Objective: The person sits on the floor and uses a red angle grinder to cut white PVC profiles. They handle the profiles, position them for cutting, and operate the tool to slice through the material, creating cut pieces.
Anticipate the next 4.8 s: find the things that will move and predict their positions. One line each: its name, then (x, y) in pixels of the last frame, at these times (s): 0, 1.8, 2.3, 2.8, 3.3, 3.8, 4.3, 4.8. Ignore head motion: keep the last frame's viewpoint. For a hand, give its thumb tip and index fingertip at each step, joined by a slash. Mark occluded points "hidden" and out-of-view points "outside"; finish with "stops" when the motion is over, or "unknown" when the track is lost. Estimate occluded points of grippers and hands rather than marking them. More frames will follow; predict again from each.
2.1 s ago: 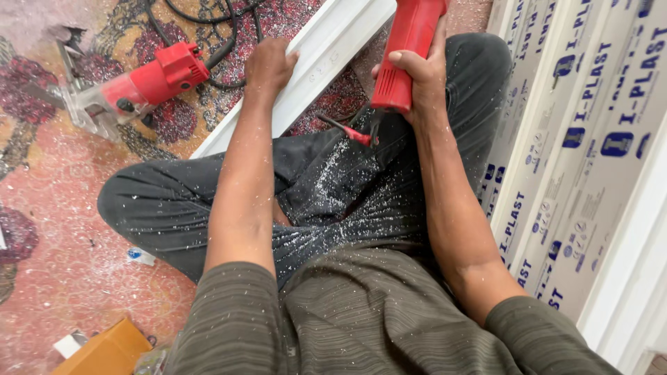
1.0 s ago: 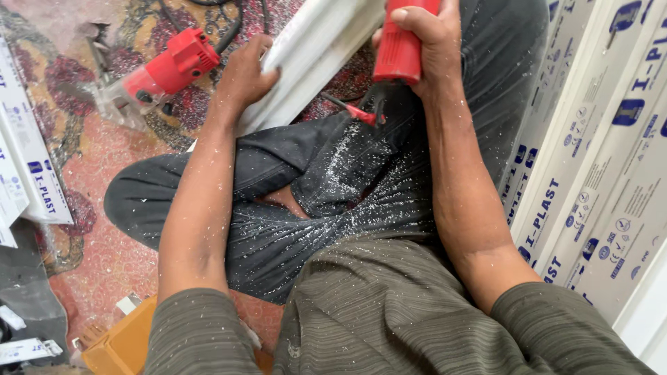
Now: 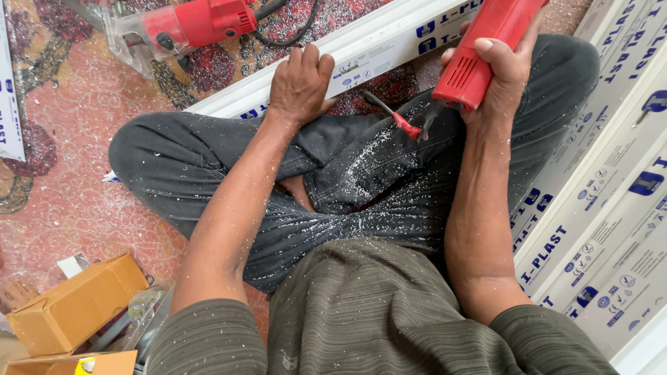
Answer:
red angle grinder with metal guide: (494, 36) outside outside (389, 66) stops
white grooved PVC profile: (344, 63) (138, 34) (219, 60) (257, 91) (251, 93) (251, 97) (254, 100) (273, 107)
left hand: (331, 100)/(321, 67) outside (190, 50)/(186, 33) (238, 72)/(237, 60) (214, 69)/(220, 71) (204, 88)/(193, 98) (214, 89)/(211, 93) (135, 109)/(136, 113)
right hand: (485, 43)/outside (388, 40)/outside (370, 35)/outside (344, 81)/(328, 54) (333, 93)/(317, 72) (332, 94)/(317, 77) (339, 96)/(319, 74) (344, 121)/(329, 95)

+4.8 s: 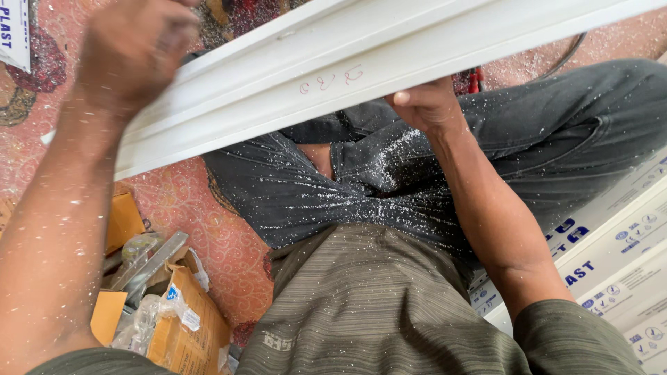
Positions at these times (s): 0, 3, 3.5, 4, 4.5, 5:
white grooved PVC profile: (323, 65) hidden hidden outside hidden outside

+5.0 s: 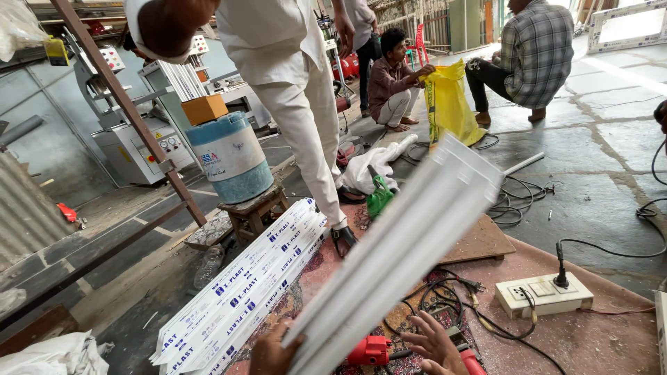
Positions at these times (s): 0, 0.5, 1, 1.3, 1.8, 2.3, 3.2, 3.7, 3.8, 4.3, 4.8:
white grooved PVC profile: (360, 286) outside outside outside outside outside outside outside outside outside (440, 277)
left hand: (299, 334)/(297, 326) outside outside outside outside outside outside outside outside (390, 369)/(389, 356) (394, 318)/(399, 288)
right hand: (424, 354)/(425, 311) outside outside outside outside outside outside outside outside (480, 374)/(479, 366) outside/(452, 342)

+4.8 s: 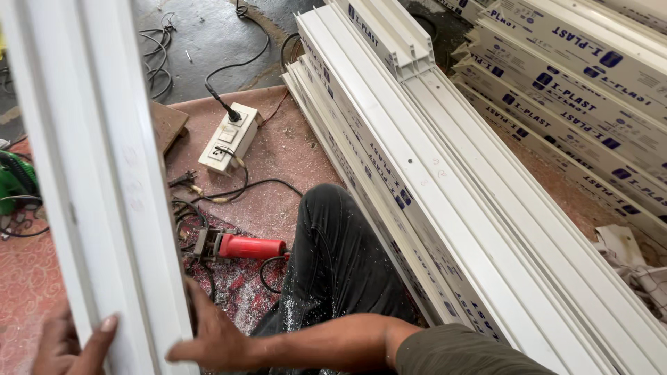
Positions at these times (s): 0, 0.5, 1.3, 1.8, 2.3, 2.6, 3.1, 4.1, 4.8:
white grooved PVC profile: (113, 234) (95, 262) (98, 293) (100, 317) (141, 155) (220, 92) (485, 114) (485, 136) (449, 140)
left hand: (114, 319)/(88, 287) (109, 331)/(57, 284) unknown
right hand: (171, 355)/(185, 274) (132, 273)/(149, 213) (495, 158)/(510, 147) (505, 145)/(507, 143) (328, 175)/(318, 102) (224, 73)/(220, 40) (494, 103)/(492, 61) (492, 124)/(490, 102) (470, 132)/(474, 126)

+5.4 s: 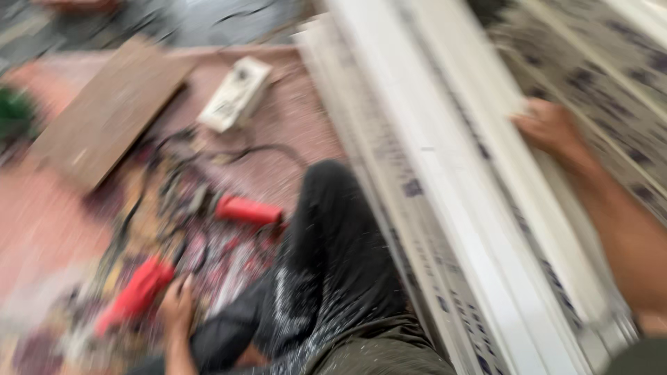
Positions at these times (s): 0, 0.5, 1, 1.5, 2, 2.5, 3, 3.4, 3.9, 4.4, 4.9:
white grooved PVC profile: (495, 130) (508, 105) (521, 78) (534, 64) (538, 84) (572, 66) (510, 78) (447, 107) (396, 123) (372, 136) (353, 140)
left hand: (191, 272)/(187, 267) (206, 262)/(202, 262) (218, 267)/(215, 264) (214, 272)/(212, 270) (212, 273)/(210, 270) (211, 271)/(209, 268) (210, 269)/(207, 263) (214, 265)/(212, 259) (226, 251)/(224, 245) (227, 258)/(225, 251) (312, 265)/(311, 237)

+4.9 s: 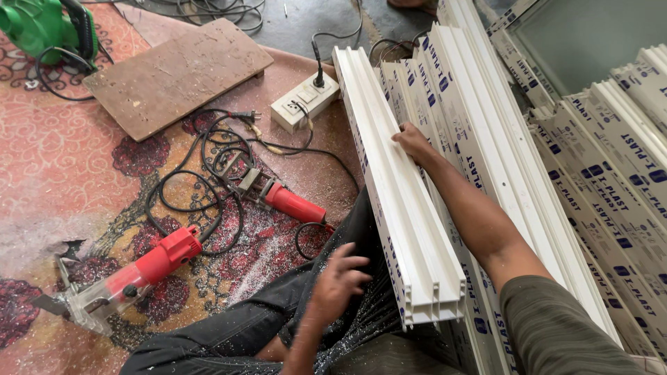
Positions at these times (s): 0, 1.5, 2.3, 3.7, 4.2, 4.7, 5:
white grooved PVC profile: (394, 172) (351, 178) (329, 131) (544, 184) (498, 192) hidden hidden
left hand: (352, 269)/(347, 245) (328, 292)/(311, 252) (248, 258)/(231, 213) unknown
right hand: (388, 135)/(392, 129) (357, 155)/(367, 142) (362, 104)/(376, 92) (565, 209)/(573, 187) (504, 212)/(511, 196) (527, 201)/(530, 185) (405, 165)/(405, 144)

